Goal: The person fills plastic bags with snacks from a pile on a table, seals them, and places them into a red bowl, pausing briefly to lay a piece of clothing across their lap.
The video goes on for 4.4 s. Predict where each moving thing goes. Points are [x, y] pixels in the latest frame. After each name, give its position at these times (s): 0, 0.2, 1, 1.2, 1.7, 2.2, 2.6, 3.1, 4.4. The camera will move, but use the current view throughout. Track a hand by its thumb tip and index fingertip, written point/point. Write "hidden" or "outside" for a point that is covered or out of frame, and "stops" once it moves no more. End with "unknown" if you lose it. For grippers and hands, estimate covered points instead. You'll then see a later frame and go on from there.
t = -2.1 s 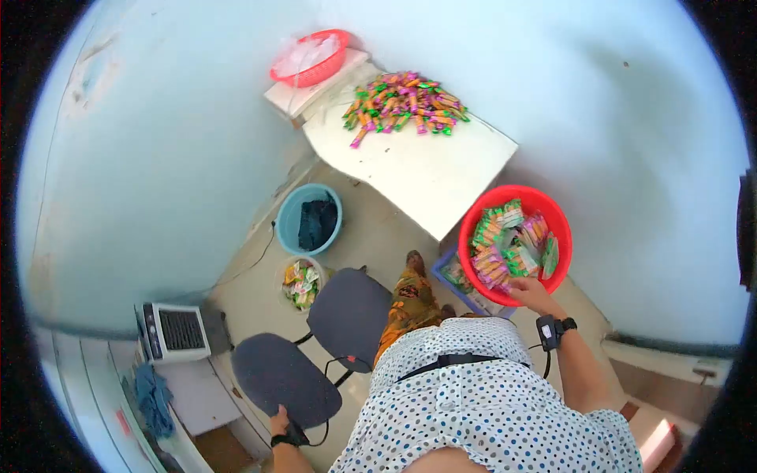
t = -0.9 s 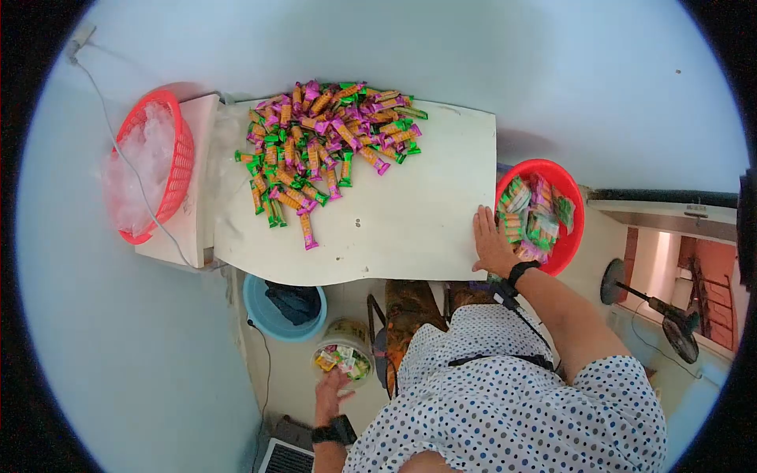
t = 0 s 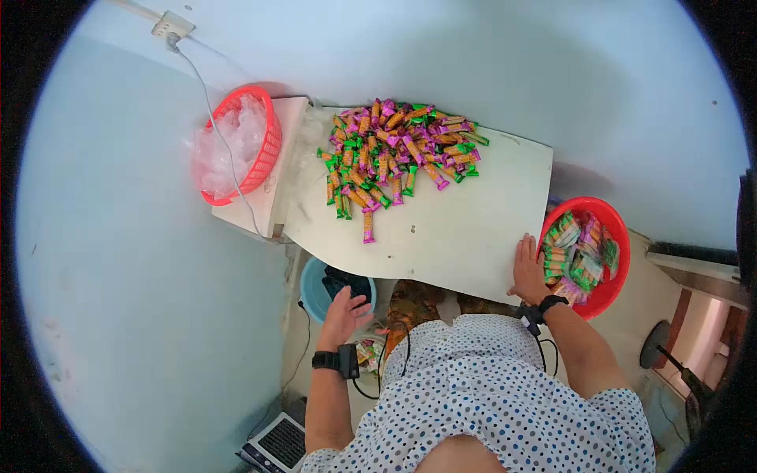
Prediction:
pile of green and purple wrapped snacks: [397, 151] [397, 151] [393, 145] [410, 154] [447, 147] [460, 159] [450, 161] [455, 164] [454, 169]
left hand: [345, 289]/[352, 287] [336, 252]/[337, 253] [361, 171]/[347, 164] [386, 180]/[365, 172] [408, 168]/[395, 164] [409, 132]/[400, 131] [420, 137]/[411, 127] [441, 152]/[429, 141] [418, 133]/[407, 127]
right hand: [510, 293]/[523, 243] [513, 295]/[523, 244] [490, 290]/[528, 242] [504, 287]/[539, 238] [534, 279]/[561, 232] [542, 277]/[569, 234] [531, 278]/[561, 231] stops

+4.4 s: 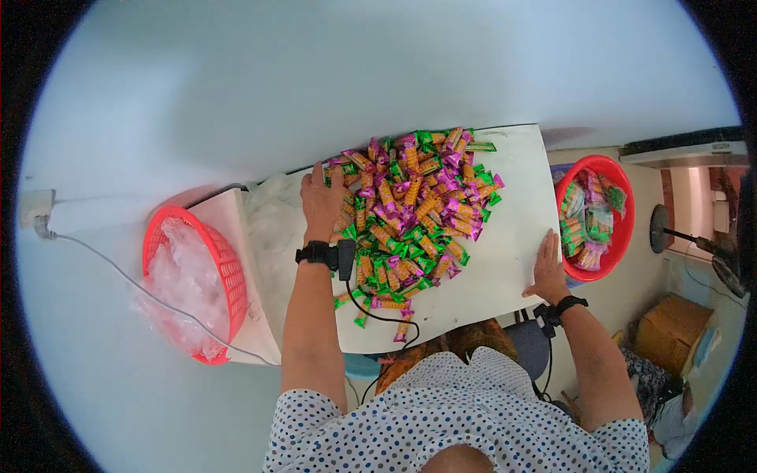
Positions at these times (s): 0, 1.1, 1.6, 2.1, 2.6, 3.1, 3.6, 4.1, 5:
pile of green and purple wrapped snacks: [412, 213] [418, 209] [419, 197] [413, 205] [412, 196] [402, 205] [403, 203] [406, 203] [412, 205]
green and orange wrapped snack: hidden hidden [425, 287] [422, 295] [441, 297] stops
left hand: [339, 171]/[319, 160] [354, 299]/[328, 283] [384, 249]/[355, 237] [366, 313]/[339, 301] [409, 251]/[372, 244] [338, 250]/[309, 235] [344, 219]/[317, 203] [325, 192]/[310, 174] [365, 176]/[347, 154]
right hand: [527, 297]/[549, 237] [525, 290]/[545, 231] [527, 290]/[545, 229] [519, 291]/[541, 233] [516, 293]/[540, 234] [513, 295]/[533, 236] [508, 299]/[530, 240] [508, 301]/[531, 239] [501, 300]/[527, 240]

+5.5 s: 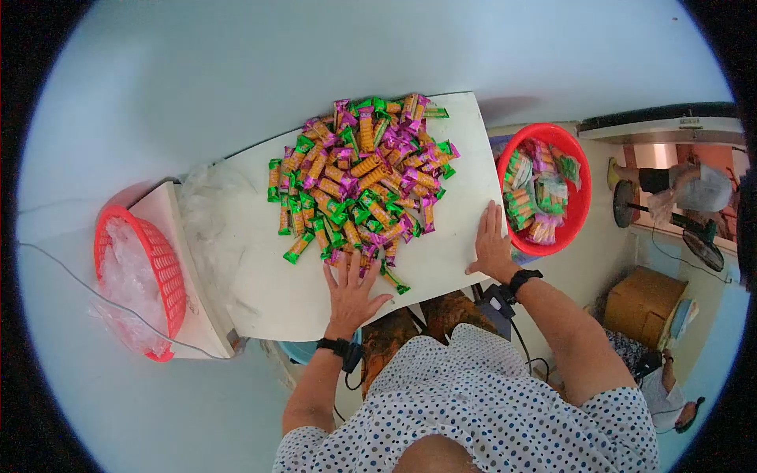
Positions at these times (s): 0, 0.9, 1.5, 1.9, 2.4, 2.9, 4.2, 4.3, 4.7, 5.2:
clear plastic zip bag: hidden hidden hidden hidden hidden hidden [239, 314] [251, 318] [296, 343] [310, 301]
left hand: [389, 295]/[377, 260] [348, 263]/[303, 246] [325, 241]/[298, 229] [322, 203]/[300, 183] [311, 168]/[291, 145] [279, 200]/[259, 183] [247, 330]/[245, 327] [250, 339]/[247, 333] [291, 361]/[290, 352] [296, 314]/[300, 312]
right hand: [467, 272]/[489, 210] [471, 271]/[489, 212] [468, 271]/[486, 211] [467, 269]/[489, 209] [466, 268]/[489, 207] [465, 270]/[488, 203] [470, 275]/[486, 214] [468, 271]/[487, 214] [463, 274]/[482, 218] [531, 286]/[524, 286]

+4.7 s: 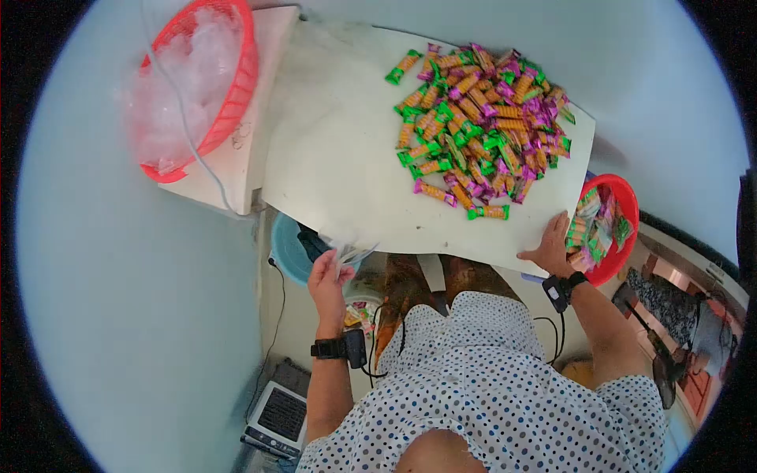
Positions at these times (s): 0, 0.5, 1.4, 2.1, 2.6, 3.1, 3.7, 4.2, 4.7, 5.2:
gray office chair: [549, 301] [549, 301] [540, 356] [548, 349] [563, 301] hidden hidden hidden hidden hidden
clear plastic zip bag: [348, 246] [398, 205] [410, 187] [420, 127] [427, 85] [504, 60] [459, 70] [418, 23] [445, 81] [371, 223]
left hand: [331, 263]/[334, 253] [379, 211]/[384, 211] [411, 177]/[392, 160] [359, 220]/[341, 191] [435, 81]/[409, 65] [513, 53]/[483, 40] [462, 61]/[439, 64] [407, 21]/[405, 17] [411, 105]/[411, 98] [367, 254]/[353, 244]
right hand: [522, 257]/[558, 217] [556, 302]/[551, 300] [518, 328]/[528, 316] [540, 320]/[545, 317] [528, 271]/[530, 273] [629, 224]/[619, 233] [636, 193]/[629, 200] [646, 159]/[639, 166] [642, 164]/[637, 160] [642, 163]/[644, 158]

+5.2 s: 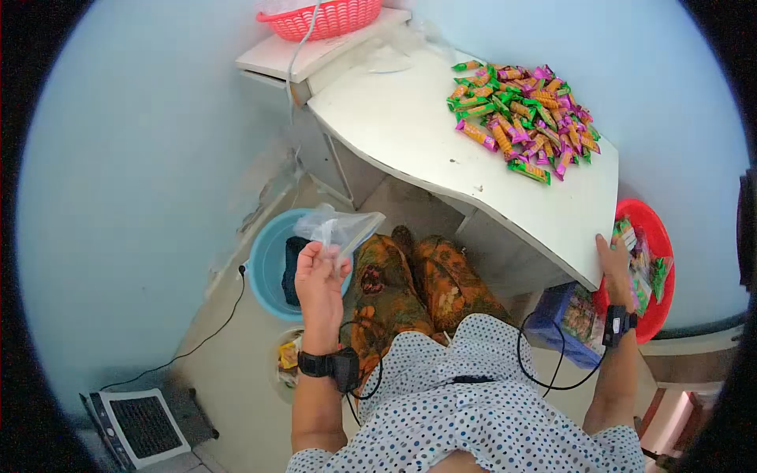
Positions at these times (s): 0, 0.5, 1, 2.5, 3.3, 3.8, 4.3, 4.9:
clear plastic zip bag: [339, 229] [341, 242] [351, 260] [499, 148] [469, 139] [454, 129] [435, 130] [443, 129]
left hand: [326, 256]/[318, 243] [333, 281]/[314, 239] [336, 306]/[293, 242] [464, 184]/[457, 130] [429, 117]/[432, 117] [401, 105]/[405, 103] [379, 108]/[384, 101] [467, 151]/[466, 131]
right hand: [599, 235]/[603, 235] [600, 231]/[606, 241] [600, 228]/[607, 241] [525, 103]/[516, 112] [493, 107]/[485, 109] [492, 120]/[489, 122] [479, 138]/[472, 118] [476, 130]/[471, 126]

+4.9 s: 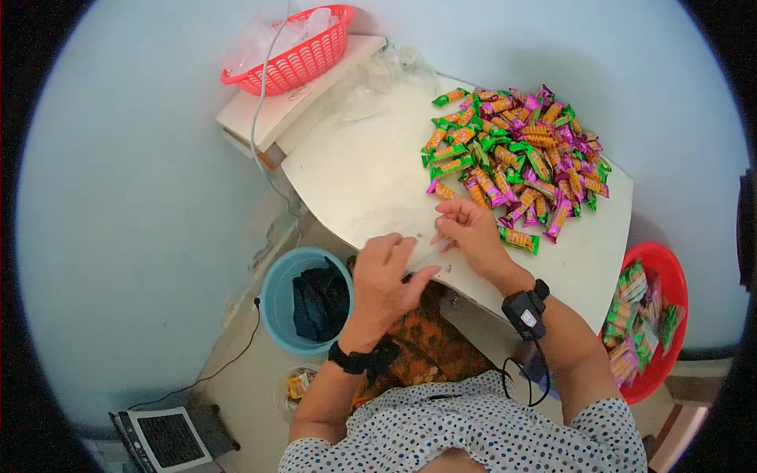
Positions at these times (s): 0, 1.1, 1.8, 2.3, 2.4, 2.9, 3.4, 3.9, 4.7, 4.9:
clear plastic zip bag: [396, 231] [391, 226] [404, 207] [407, 220] [408, 216] [411, 207] [402, 205] [412, 215] [401, 207] [401, 205]
green and orange wrapped snack: [517, 239] [517, 239] [517, 239] [517, 239] [517, 239] [517, 239] [510, 237] [475, 243] [415, 225] [410, 228]
left hand: [417, 259]/[413, 240] [410, 232]/[405, 230] [410, 224]/[407, 219] [415, 249]/[412, 242] [413, 241]/[412, 237] [419, 230]/[421, 228] [411, 230]/[412, 229] [427, 242]/[426, 236] [440, 239]/[437, 235] [439, 239]/[436, 229]
right hand: [438, 221]/[437, 212] [433, 231]/[433, 210] [434, 225]/[441, 229] [439, 223]/[440, 229] [438, 224]/[439, 228] [438, 231]/[444, 226] [520, 252]/[521, 229] [488, 245]/[479, 238] [436, 239]/[431, 242] [438, 237]/[436, 243]

